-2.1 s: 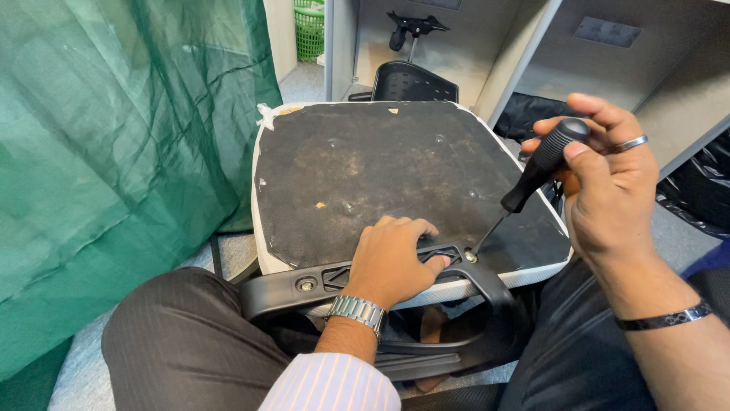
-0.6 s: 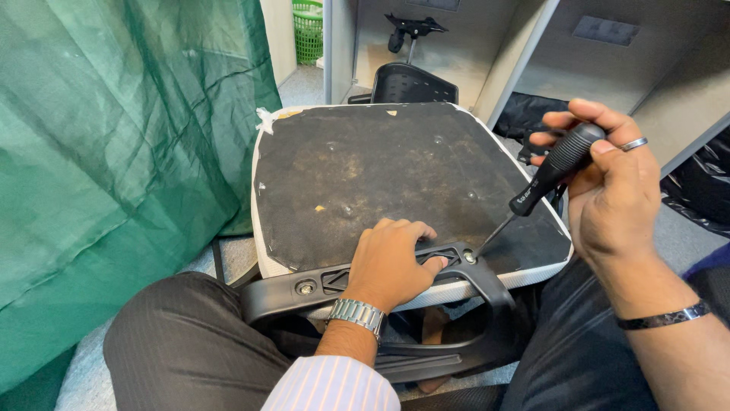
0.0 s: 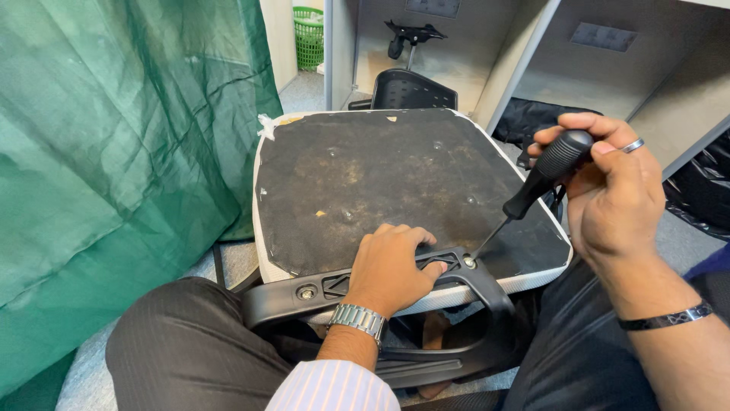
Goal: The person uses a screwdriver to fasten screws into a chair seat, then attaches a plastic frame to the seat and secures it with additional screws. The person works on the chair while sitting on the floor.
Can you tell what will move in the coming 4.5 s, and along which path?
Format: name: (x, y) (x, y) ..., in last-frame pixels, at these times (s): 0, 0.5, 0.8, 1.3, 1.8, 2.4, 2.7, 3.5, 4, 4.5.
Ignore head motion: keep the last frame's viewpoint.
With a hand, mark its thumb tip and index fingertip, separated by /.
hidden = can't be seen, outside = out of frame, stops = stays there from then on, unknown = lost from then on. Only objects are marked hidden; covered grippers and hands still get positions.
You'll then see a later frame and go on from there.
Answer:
black-handled screwdriver: (533, 191) (529, 190) (525, 190) (572, 185) (546, 198) (526, 198) (523, 194) (535, 195) (528, 190) (523, 191)
left hand: (444, 268)/(431, 248) (450, 263)/(434, 246) (473, 269)/(472, 257) (482, 273)/(457, 261) (476, 268)/(462, 263) (475, 272)/(464, 257) stops
right hand: (591, 144)/(571, 126) (577, 148)/(583, 114) (570, 145)/(565, 117) (632, 147)/(653, 133) (579, 155)/(605, 140) (548, 162)/(561, 137) (558, 158)/(562, 121) (585, 157)/(580, 130) (569, 157)/(573, 116) (547, 161)/(561, 117)

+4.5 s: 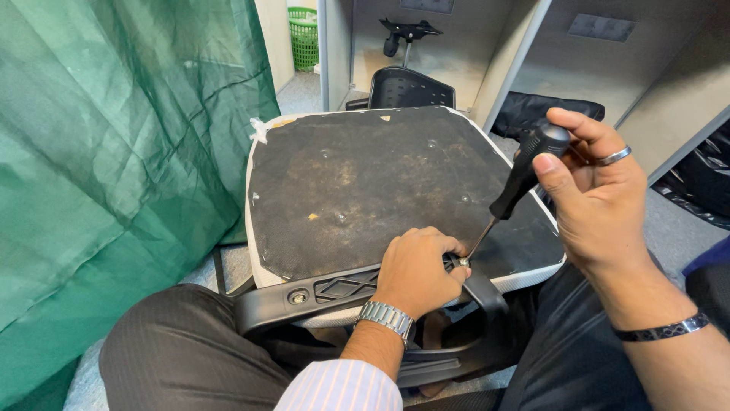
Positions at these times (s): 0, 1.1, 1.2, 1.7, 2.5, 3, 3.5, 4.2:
black-handled screwdriver: (516, 190) (517, 189) (518, 190) (526, 192) (502, 211) (488, 221) stops
right hand: (538, 158)/(552, 114) (569, 155)/(564, 120) (541, 151)/(559, 108) (539, 160)/(568, 113) (549, 193)/(567, 198) (522, 208)/(527, 205) stops

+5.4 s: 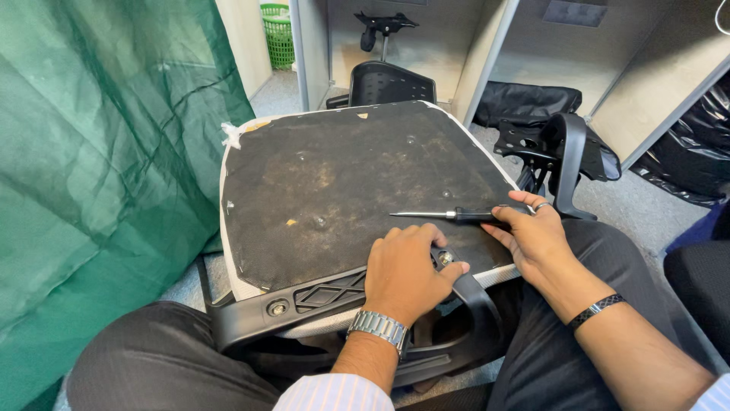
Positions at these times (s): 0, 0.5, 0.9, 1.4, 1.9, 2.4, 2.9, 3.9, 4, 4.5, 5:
black-handled screwdriver: (463, 216) (464, 213) (463, 214) (460, 215) (461, 213) (461, 214) (462, 214) (459, 214) (459, 214) (459, 215) (447, 208)
silver screw: (445, 258) (448, 256) (449, 256) (446, 258) (449, 257) (449, 259) (453, 255) (449, 257) (453, 257) (453, 260) (435, 241)
left hand: (462, 270)/(441, 253) (456, 267)/(455, 247) (457, 263)/(451, 253) (464, 270)/(438, 253) (461, 265)/(446, 262) (467, 275)/(459, 241) (450, 260)/(439, 260) (468, 269)/(441, 252) (464, 267)/(453, 259) (454, 252)/(435, 260) (431, 236)/(411, 204)
right hand: (499, 210)/(511, 194) (500, 208)/(512, 192) (499, 208)/(510, 192) (498, 208)/(507, 194) (497, 208)/(506, 193) (497, 207)/(505, 193) (497, 207)/(505, 194) (495, 207)/(501, 195) (495, 208)/(502, 195) (495, 208)/(502, 196) (488, 199)/(493, 192)

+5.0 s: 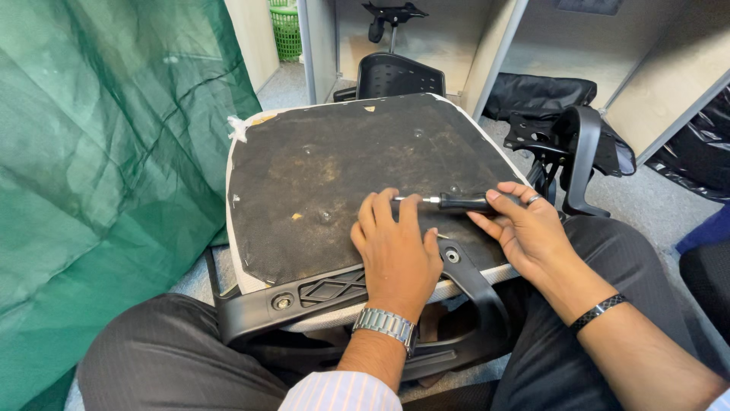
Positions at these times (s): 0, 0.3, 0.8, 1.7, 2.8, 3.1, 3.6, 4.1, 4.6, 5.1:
black-handled screwdriver: (452, 202) (437, 206) (409, 189) (659, 194) (619, 177) (430, 135) (330, 173) (295, 174) (266, 189) (260, 226)
silver screw: (443, 236) (443, 236) (435, 234) (671, 225) hidden hidden hidden hidden hidden hidden
left hand: (434, 231)/(415, 198) (397, 222)/(384, 225) (380, 212)/(369, 225) (651, 218)/(661, 250) (616, 196)/(621, 228) (452, 166)/(434, 190) (329, 188)/(332, 237) (285, 210)/(299, 228) (289, 236)/(306, 234) (277, 275)/(282, 269)
right hand: (494, 194)/(499, 187) (494, 187)/(484, 179) (436, 234)/(441, 231) (671, 218)/(665, 216) (686, 244)/(711, 234) (500, 263)/(509, 227) (418, 318)/(398, 274) (414, 291)/(399, 260) (304, 189)/(297, 146) (258, 206)/(245, 154)

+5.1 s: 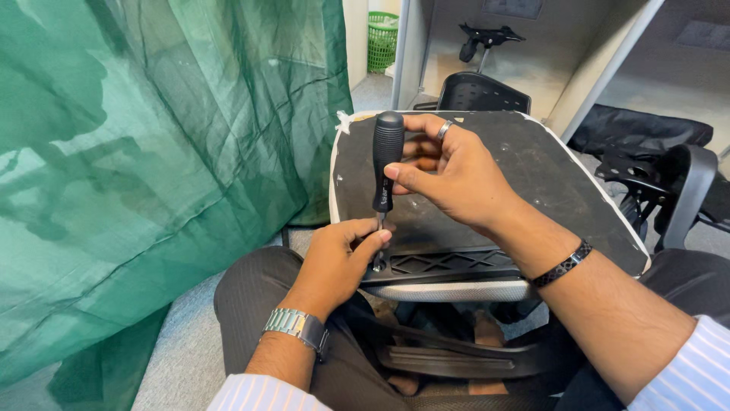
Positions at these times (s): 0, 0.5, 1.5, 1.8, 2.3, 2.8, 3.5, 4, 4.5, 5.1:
black-handled screwdriver: (383, 192) (390, 197) (389, 200) (397, 203) (398, 199) (379, 200) (383, 203) (393, 212) (405, 208) (390, 222)
left hand: (386, 237)/(386, 236) (393, 243)/(386, 239) (389, 248)/(383, 245) (394, 249)/(391, 240) (398, 207)/(399, 187) (401, 206)/(372, 205) (401, 223)/(391, 210) (403, 238)/(380, 225) (398, 253)/(387, 219) (389, 264)/(375, 256)
right hand: (393, 171)/(387, 130) (387, 170)/(389, 125) (383, 183)/(376, 122) (382, 170)/(385, 137) (390, 163)/(380, 131) (373, 167)/(350, 133) (396, 177)/(378, 152) (396, 184)/(383, 157) (421, 191)/(415, 149) (403, 201)/(394, 157)

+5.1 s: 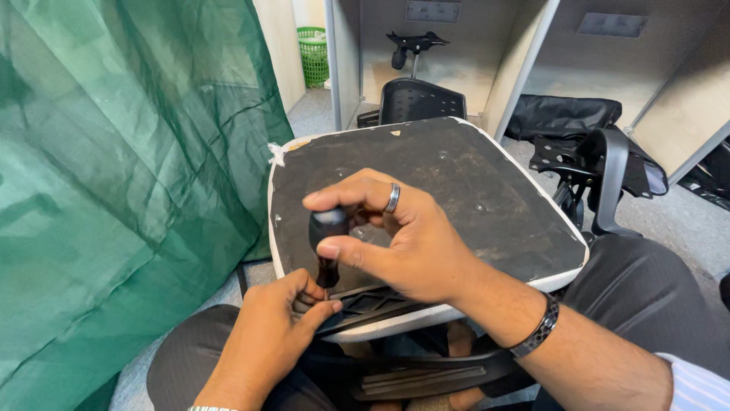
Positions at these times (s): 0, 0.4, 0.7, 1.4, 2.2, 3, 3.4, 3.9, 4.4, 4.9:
black-handled screwdriver: (327, 265) (322, 261) (317, 272) (315, 256) (321, 254) (354, 233) (365, 235) (373, 237) (359, 223) (340, 244)
left hand: (337, 304)/(322, 297) (332, 306)/(330, 290) (331, 307)/(329, 288) (333, 314)/(324, 296) (329, 317)/(322, 306) (311, 313)/(313, 306) (308, 314)/(312, 307) (314, 317)/(313, 305) (326, 330)/(308, 305) (326, 333)/(310, 308)
right hand: (330, 249)/(313, 202) (321, 249)/(302, 202) (315, 265)/(296, 214) (321, 253)/(310, 192) (319, 261)/(307, 182) (359, 224)/(362, 154) (376, 218)/(382, 160) (385, 209)/(401, 171) (361, 204)/(385, 145) (342, 238)/(337, 163)

